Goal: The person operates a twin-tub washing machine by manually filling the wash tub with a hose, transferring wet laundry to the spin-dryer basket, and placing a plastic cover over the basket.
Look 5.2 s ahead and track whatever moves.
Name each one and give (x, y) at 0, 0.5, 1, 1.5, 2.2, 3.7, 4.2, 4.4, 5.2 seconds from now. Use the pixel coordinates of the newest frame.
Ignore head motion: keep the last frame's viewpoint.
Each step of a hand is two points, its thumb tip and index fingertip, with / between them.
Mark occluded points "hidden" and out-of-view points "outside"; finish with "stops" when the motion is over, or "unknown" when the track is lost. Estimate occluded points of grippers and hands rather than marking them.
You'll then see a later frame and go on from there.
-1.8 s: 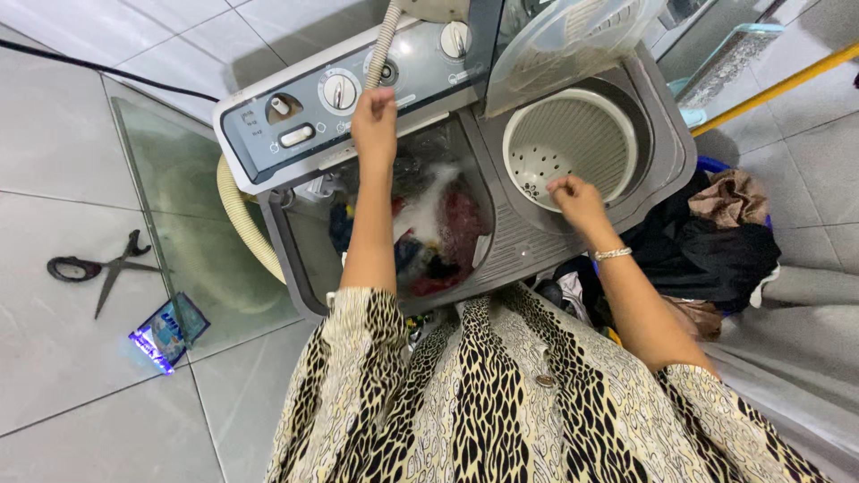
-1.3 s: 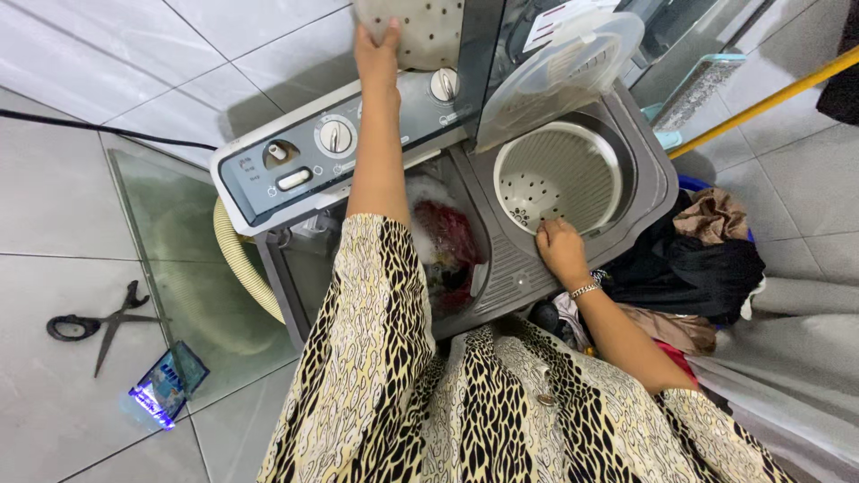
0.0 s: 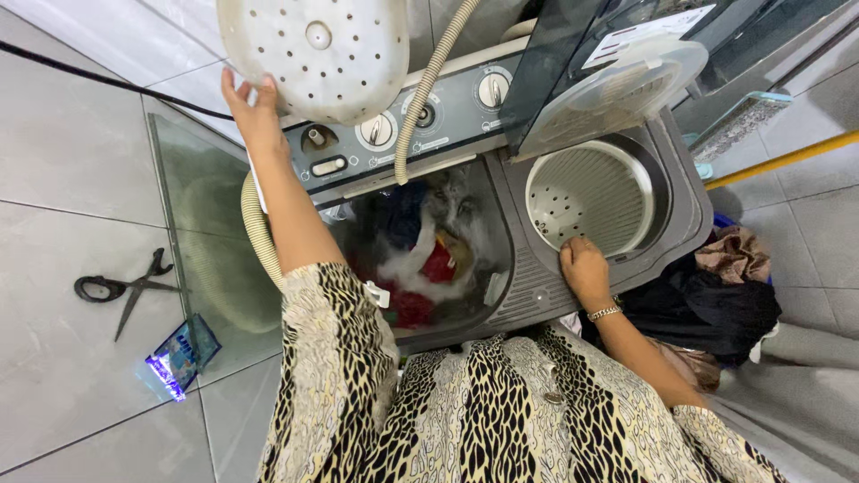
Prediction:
white perforated plastic spin cover: (317, 38) (333, 23) stops
beige corrugated water hose: (428, 81) (446, 41) (481, 28) outside (478, 85) (469, 113) (468, 119) (471, 120) (467, 113)
left hand: (269, 80)/(225, 67) outside outside (486, 26)/(466, 2) (486, 120)/(464, 96) (486, 162)/(482, 163) (511, 189)/(510, 182) (515, 186)/(512, 183) (536, 189)/(548, 172)
right hand: (566, 246)/(568, 247) (569, 244)/(571, 243) (566, 231)/(558, 229) (553, 235)/(548, 236) (518, 249)/(512, 249) (534, 172)/(538, 174) (541, 184)/(543, 185) (544, 190)/(548, 188) (593, 197)/(588, 197)

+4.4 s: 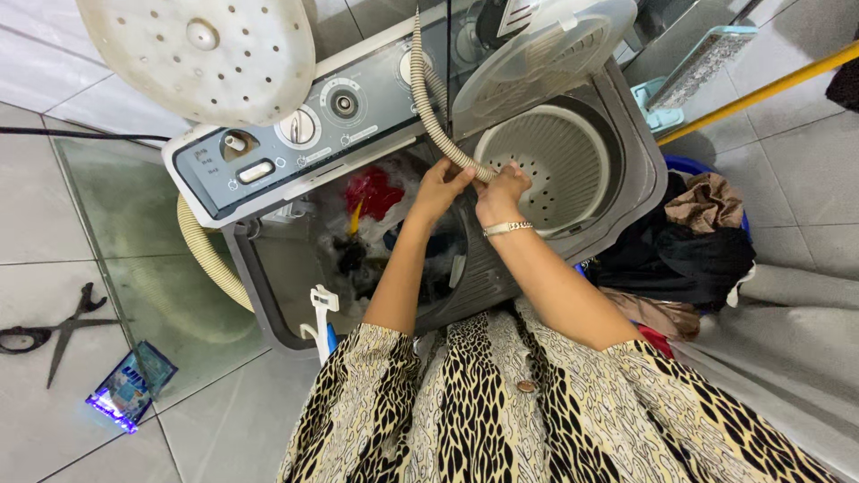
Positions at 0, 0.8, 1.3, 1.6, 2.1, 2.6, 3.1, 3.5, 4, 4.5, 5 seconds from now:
beige corrugated water hose: (420, 102) (414, 95) (416, 99) (417, 101) (416, 104) (413, 108) (386, 93) (388, 89) (389, 85) (392, 86) (421, 106)
left hand: (474, 168)/(472, 164) (498, 167)/(508, 147) (499, 175)/(505, 160) (502, 182)/(507, 177) (516, 180)/(515, 175) (505, 187)/(511, 173) (448, 171)/(450, 154) (450, 174)/(442, 150) (438, 172)/(429, 154) (452, 180)/(440, 163) (540, 131)/(533, 116)
right hand: (507, 165)/(511, 163) (559, 167)/(554, 167) (589, 164)/(582, 160) (593, 180)/(586, 175) (584, 177)/(574, 176) (522, 154)/(511, 153) (446, 223)/(444, 187) (453, 180)/(448, 158) (460, 184)/(460, 157) (456, 173)/(453, 150) (581, 124)/(581, 106)

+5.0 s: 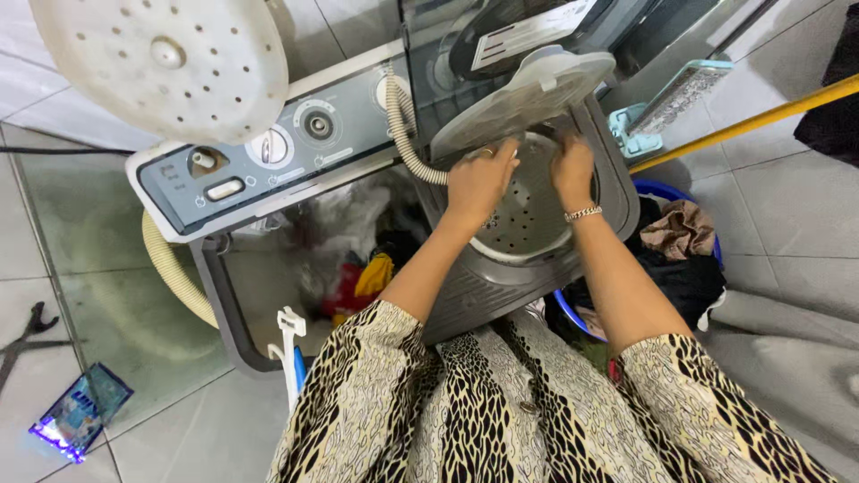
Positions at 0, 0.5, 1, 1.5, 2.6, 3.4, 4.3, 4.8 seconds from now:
beige corrugated water hose: (399, 134) (407, 125) (410, 122) (413, 123) (415, 122) (409, 126) (407, 94) (413, 114)
left hand: (517, 161)/(510, 147) (531, 147)/(527, 126) (537, 140)/(530, 121) (534, 155)/(531, 141) (534, 158)/(533, 142) (538, 156)/(536, 144) (369, 96)/(377, 97) outside
right hand: (557, 149)/(557, 132) (562, 141)/(573, 103) (562, 151)/(578, 109) (561, 143)/(582, 101) (569, 131)/(575, 103) (584, 148)/(583, 112) (504, 150)/(487, 164) (499, 148)/(483, 160)

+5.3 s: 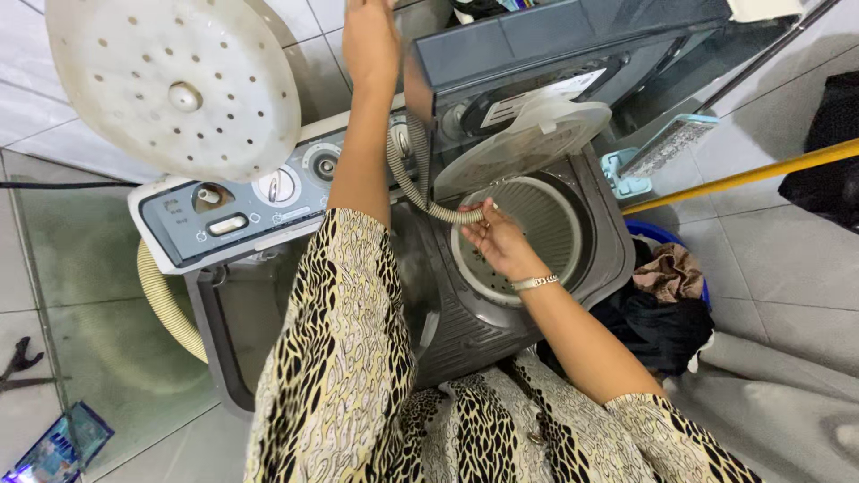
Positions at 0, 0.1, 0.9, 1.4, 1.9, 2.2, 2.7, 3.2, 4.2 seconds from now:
beige corrugated water hose: (396, 164) (396, 163) (422, 198) (441, 205) stops
left hand: (386, 7)/(383, 12) (376, 5)/(371, 3) (511, 243)/(515, 231) (547, 196)/(551, 169) (557, 188)/(570, 162) (558, 185)/(569, 158) (557, 182)/(567, 160) (562, 186)/(570, 167) (550, 228)/(566, 214)
right hand: (489, 200)/(472, 211) (488, 198)/(472, 209) (550, 197)/(555, 191) (574, 193)/(579, 162) (571, 180)/(578, 155) (570, 192)/(575, 164) (571, 184)/(578, 153) (561, 172)/(583, 142) (576, 216)/(592, 185)

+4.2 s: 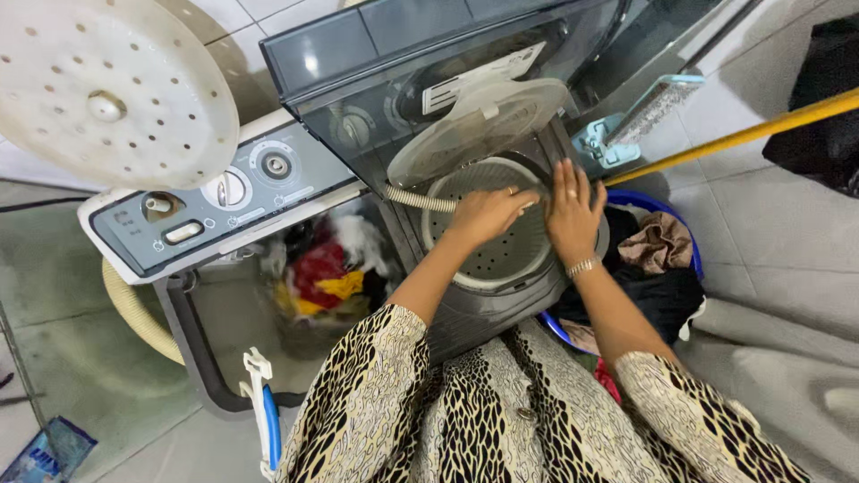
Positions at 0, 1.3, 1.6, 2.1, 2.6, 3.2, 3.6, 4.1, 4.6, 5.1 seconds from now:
beige corrugated water hose: (405, 197) (405, 198) (401, 197) (405, 192) (389, 184) (383, 183) (375, 174) (373, 175) (367, 178) (364, 184)
left hand: (519, 214)/(534, 198) (525, 197)/(535, 181) (522, 200)/(533, 180) (519, 220)/(532, 207) (525, 234)/(536, 220) (509, 255)/(522, 252) (491, 269)/(508, 272) (499, 270)/(511, 269) (477, 288)/(489, 285) (459, 289)/(463, 293)
right hand: (548, 197)/(562, 165) (573, 201)/(573, 186) (554, 166)/(551, 146) (555, 192)/(567, 163) (570, 206)/(573, 192) (557, 250)/(586, 232) (570, 255)/(578, 243) (544, 285)/(544, 282) (519, 303)/(517, 299) (473, 308)/(469, 299)

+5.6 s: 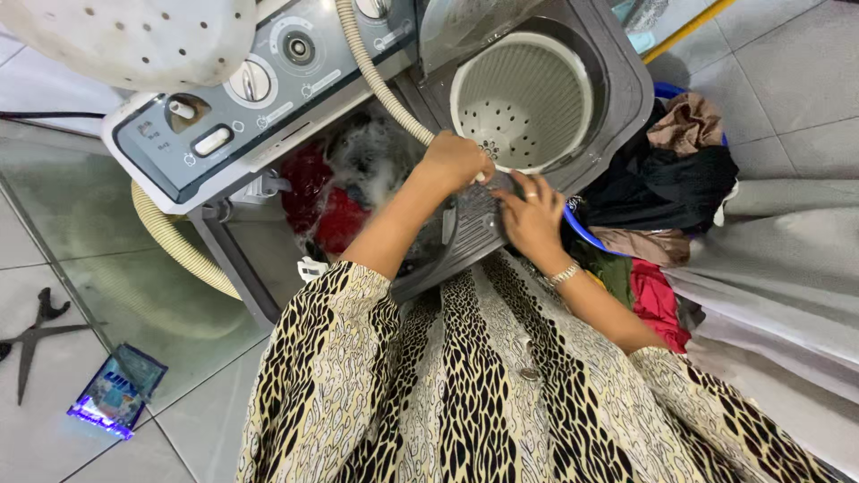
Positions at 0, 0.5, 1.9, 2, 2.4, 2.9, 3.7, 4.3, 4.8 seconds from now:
beige corrugated water hose: (372, 78) (366, 77) (403, 70) (403, 64) (403, 62) (404, 70) (410, 70) (403, 65) (390, 73)
left hand: (472, 177)/(479, 180) (460, 176)/(471, 178) (515, 187)/(529, 180) (517, 187)/(529, 181) (535, 179)/(548, 173) (556, 170)/(566, 161) (580, 132)/(591, 125) (580, 127)/(589, 120) (570, 92)/(580, 82)
right hand: (505, 209)/(497, 196) (508, 210)/(498, 194) (564, 191)/(563, 184) (575, 183)/(575, 173) (592, 169)/(596, 165) (634, 145)/(635, 134) (650, 143)/(648, 112) (648, 112)/(650, 101) (588, 81)/(597, 48)

